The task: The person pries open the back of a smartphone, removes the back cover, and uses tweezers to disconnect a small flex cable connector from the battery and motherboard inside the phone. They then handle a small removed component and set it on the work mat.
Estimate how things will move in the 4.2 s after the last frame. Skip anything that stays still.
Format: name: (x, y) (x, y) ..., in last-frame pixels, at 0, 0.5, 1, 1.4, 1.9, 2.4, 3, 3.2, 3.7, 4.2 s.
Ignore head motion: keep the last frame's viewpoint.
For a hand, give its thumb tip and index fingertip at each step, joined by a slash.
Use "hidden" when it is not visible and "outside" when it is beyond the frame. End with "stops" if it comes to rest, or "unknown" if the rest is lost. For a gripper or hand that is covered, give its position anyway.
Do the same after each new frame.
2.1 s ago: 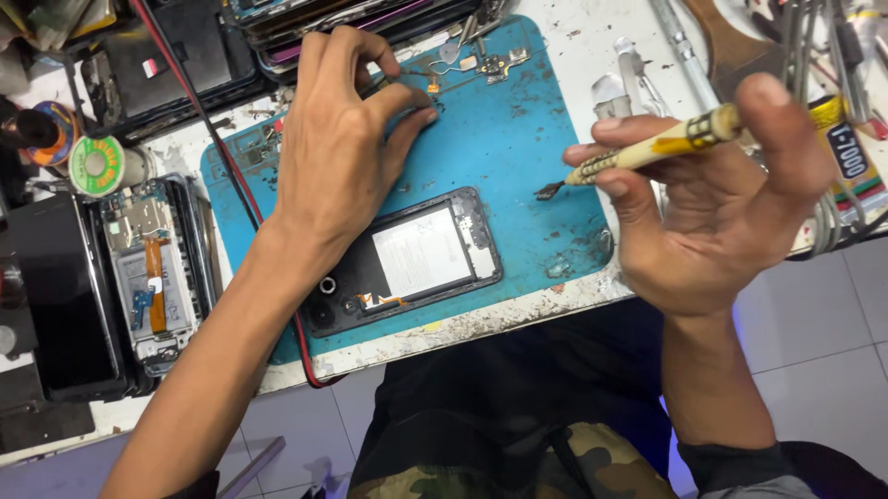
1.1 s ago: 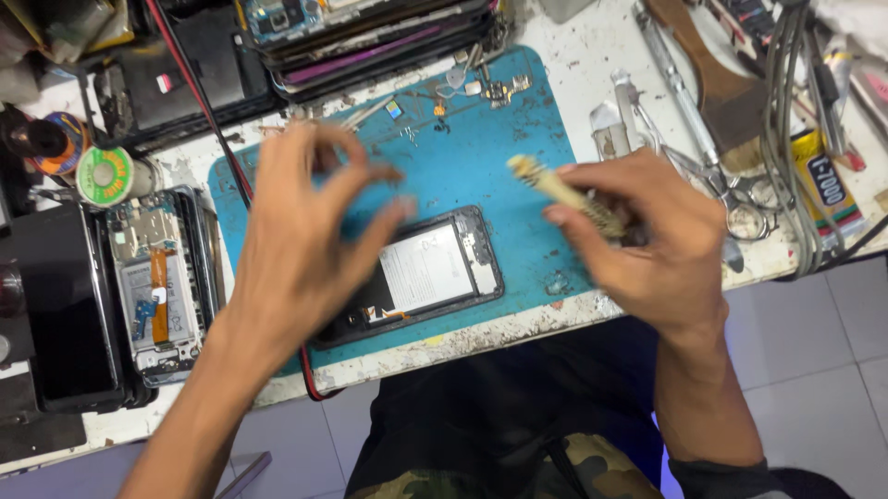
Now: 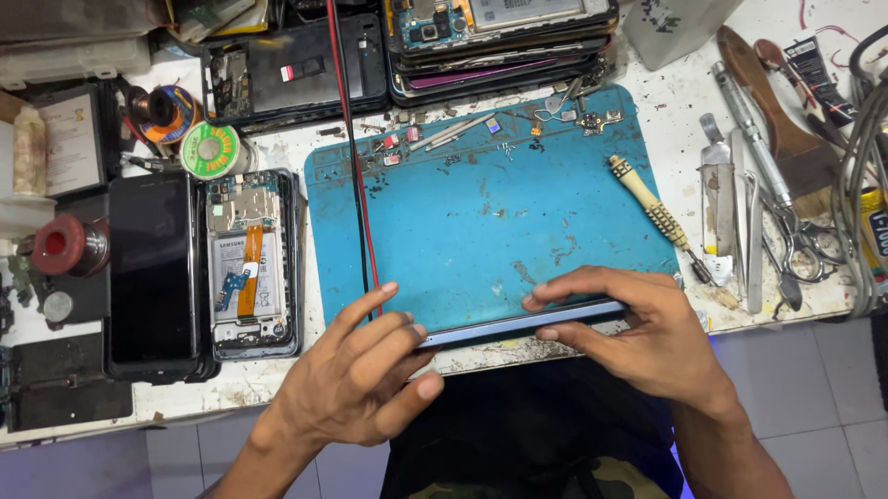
black smartphone with exposed battery: (516, 326) (388, 294) (476, 397) (561, 421) (407, 346) (413, 338) (422, 376) stops
wire SIM ejector pin: (544, 114) (544, 114) (544, 114) (544, 114) (544, 114) (547, 212) (552, 346) (542, 348) (536, 359) (529, 356)
left hand: (431, 357)/(439, 375) (429, 362)/(414, 253) (431, 419)/(433, 295) (390, 447)/(423, 378) (447, 333)/(434, 287) (443, 338)/(433, 291) (451, 387)/(443, 346) (448, 392)/(440, 351) (449, 399)/(443, 357) (448, 390)/(443, 347)
right hand: (550, 336)/(546, 289) (452, 364)/(448, 342) (527, 396)/(532, 356) (610, 407)/(584, 352) (579, 130)/(573, 104) (572, 120)/(555, 100) (570, 339)/(564, 327) (556, 345)/(549, 337) (556, 354)/(550, 342) (551, 360)/(547, 342)

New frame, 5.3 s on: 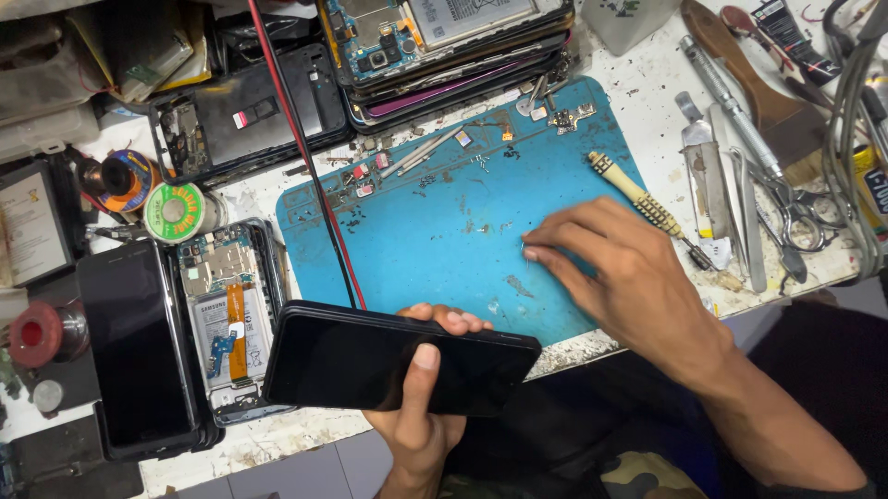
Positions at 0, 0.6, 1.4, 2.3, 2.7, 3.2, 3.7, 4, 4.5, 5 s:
black smartphone with exposed battery: (400, 360) (409, 327) (403, 305) (404, 315) (420, 307) (462, 289) (483, 277) (490, 283) (453, 298) (400, 330)
SIM tray with white card: hidden hidden (508, 308) (555, 169) (539, 138) (387, 184) (174, 278) (182, 289) (134, 326) (134, 326)
left hand: (434, 356)/(428, 310) (465, 332)/(466, 291) (447, 296)/(444, 255) (433, 302)/(437, 266) (455, 299)/(456, 262) (489, 276)/(494, 243) (504, 262)/(515, 234) (508, 265)/(512, 230) (492, 305)/(484, 252) (431, 328)/(429, 283)
right hand: (538, 259)/(537, 242) (544, 345)/(529, 330) (517, 314)/(510, 311) (569, 148)/(558, 150) (554, 110)/(545, 106) (407, 130)/(404, 125) (154, 253)/(174, 238) (171, 257)/(177, 245) (437, 219)/(431, 196) (570, 246)/(532, 236)

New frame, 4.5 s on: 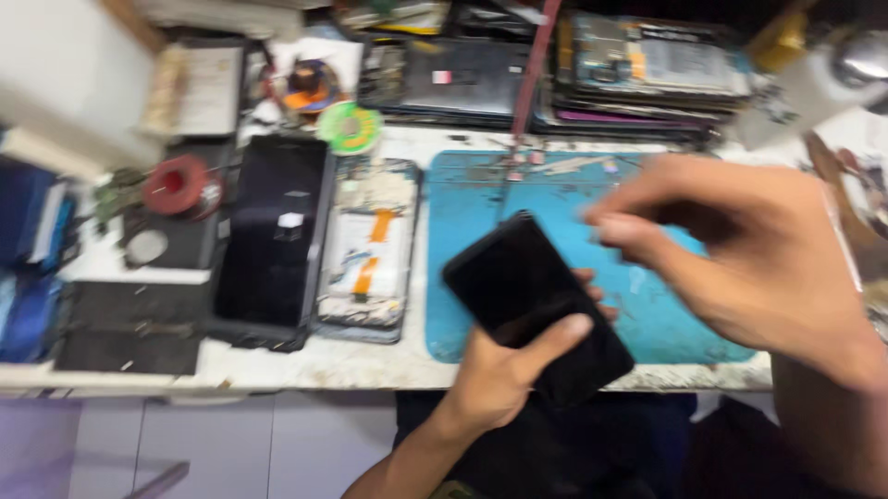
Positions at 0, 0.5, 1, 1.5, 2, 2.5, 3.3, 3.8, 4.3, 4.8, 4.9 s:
black smartphone with exposed battery: (538, 308) (476, 320) (493, 326) (496, 330) (495, 356) (587, 407) (589, 415) (586, 414) (582, 413) (587, 411) (589, 410)
wire SIM ejector pin: (637, 279) (601, 280) (625, 281) (661, 188) stops
left hand: (579, 325)/(579, 278) (506, 328)/(511, 289) (526, 337)/(531, 297) (531, 344)/(536, 303) (514, 357)/(519, 321) (596, 381)/(618, 383) (595, 386)/(612, 379) (592, 383)/(612, 385) (593, 375)/(614, 388) (598, 382)/(612, 383) (600, 383)/(613, 384)
right hand: (600, 230)/(595, 210) (641, 302)/(613, 281) (639, 300)/(628, 282) (672, 187)/(666, 178) (636, 430)/(620, 381) (639, 476)/(659, 472) (643, 495)/(663, 471) (638, 493)/(656, 469) (622, 453)/(639, 432) outside/(642, 480) outside/(650, 484)

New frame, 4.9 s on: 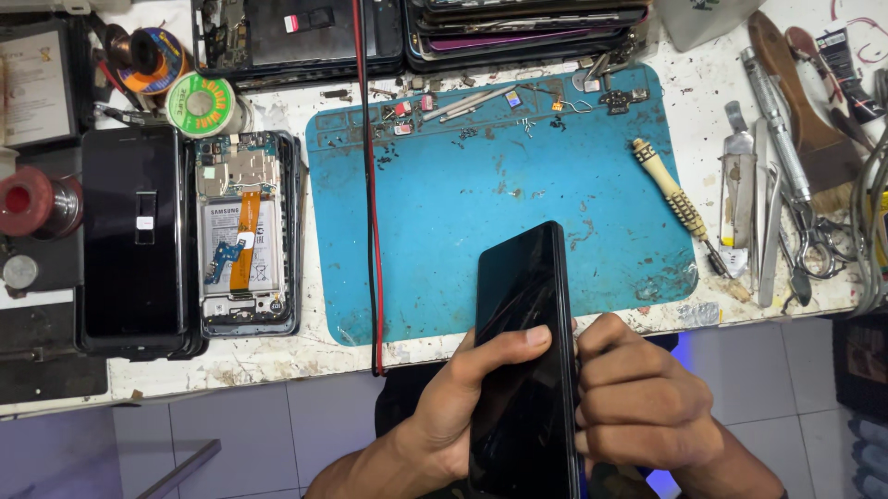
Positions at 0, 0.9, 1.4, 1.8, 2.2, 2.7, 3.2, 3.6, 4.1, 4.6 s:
black smartphone with exposed battery: (524, 365) (525, 364) (525, 366) (518, 369) (533, 363) (537, 357) (576, 321) (599, 286) (598, 301) (533, 308)
left hand: (536, 335)/(556, 332) (536, 330)/(561, 320) (538, 335)/(566, 313) (534, 342)/(552, 309) (544, 335)/(562, 319) (555, 324)/(565, 319) (561, 273)/(600, 288) (582, 241)/(624, 240) (562, 253)/(602, 235) (488, 340)/(434, 264)
right hand: (572, 463)/(583, 435) (572, 436)/(573, 410) (561, 409)/(574, 322) (562, 268)/(563, 255) (570, 412)/(584, 391) (599, 454)/(623, 466) (649, 415)/(624, 432) (663, 386)/(649, 389) (668, 374)/(674, 391) (632, 306)/(692, 302)

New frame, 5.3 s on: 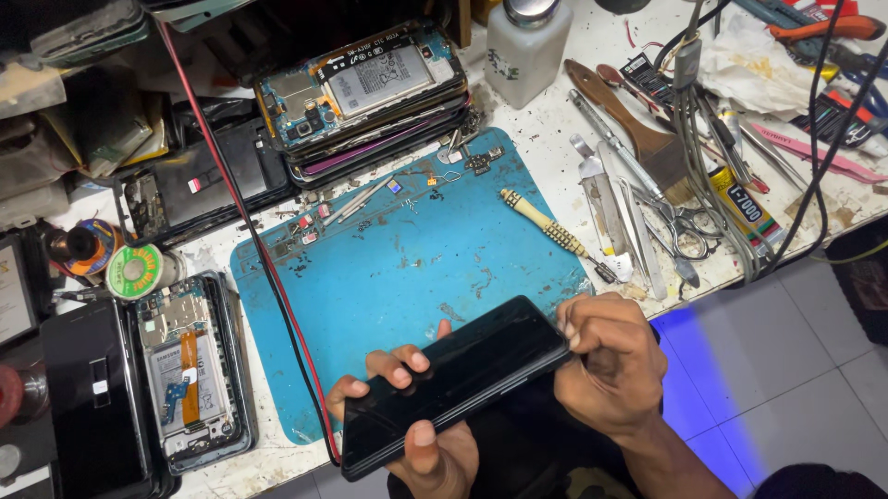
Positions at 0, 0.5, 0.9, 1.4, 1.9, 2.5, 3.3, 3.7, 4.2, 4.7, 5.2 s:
black smartphone with exposed battery: (455, 388) (450, 391) (462, 388) (481, 385) (524, 404) (534, 400) (543, 398) (542, 397) (575, 342) (575, 340) (562, 349)
left hand: (424, 418)/(363, 387) (446, 432)/(374, 413) (468, 491)/(387, 415) (527, 475)/(417, 415) (507, 446)/(505, 416) (540, 412)/(529, 394) (542, 410)/(534, 391) (537, 416)/(537, 389) (516, 363)/(563, 281) (515, 363)/(558, 283) (519, 351)/(549, 284)
right hand: (569, 340)/(581, 334) (530, 337)/(555, 311) (536, 335)/(551, 323) (522, 358)/(547, 352) (537, 366)/(574, 356) (565, 396)/(610, 390) (588, 401)/(647, 413) (600, 415)/(662, 438) (681, 317)/(696, 315) (635, 343)/(658, 352) (603, 400)/(623, 395)

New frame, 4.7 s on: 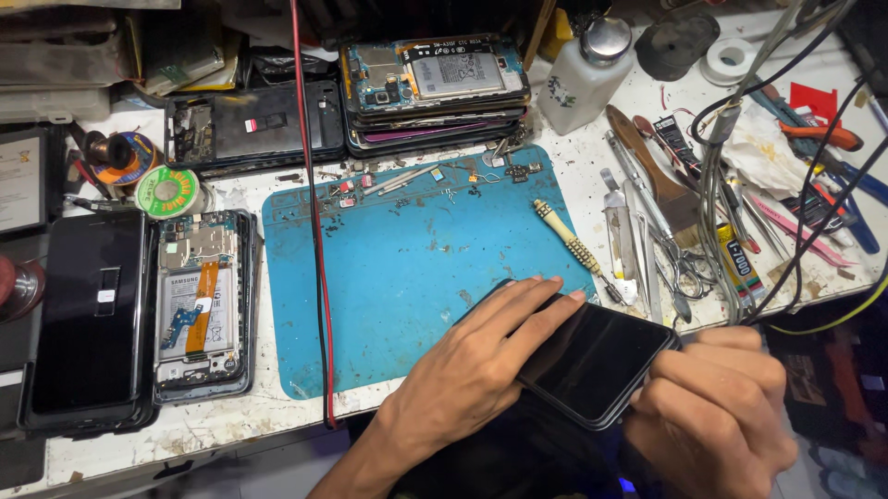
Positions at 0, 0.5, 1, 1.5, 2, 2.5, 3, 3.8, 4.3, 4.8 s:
black smartphone with exposed battery: (576, 353) (566, 358) (571, 349) (549, 334) (463, 371) (467, 401) (456, 388) (446, 326) (449, 332) (439, 338)
left hand: (511, 369)/(573, 298) (518, 358)/(565, 297) (523, 354)/(567, 289) (499, 365)/(524, 310) (458, 387)/(462, 333) (440, 374)/(467, 330) (393, 310)/(465, 324) (406, 392)/(402, 262) (424, 420)/(439, 321) (409, 403)/(386, 349)
right hand: (628, 367)/(655, 374) (597, 410)/(621, 405) (583, 384)/(621, 394) (610, 347)/(669, 310) (525, 386)/(500, 276) (532, 378)/(459, 297) (534, 389)/(472, 283) (503, 381)/(485, 261) (510, 392)/(490, 277) (518, 404)/(502, 289)

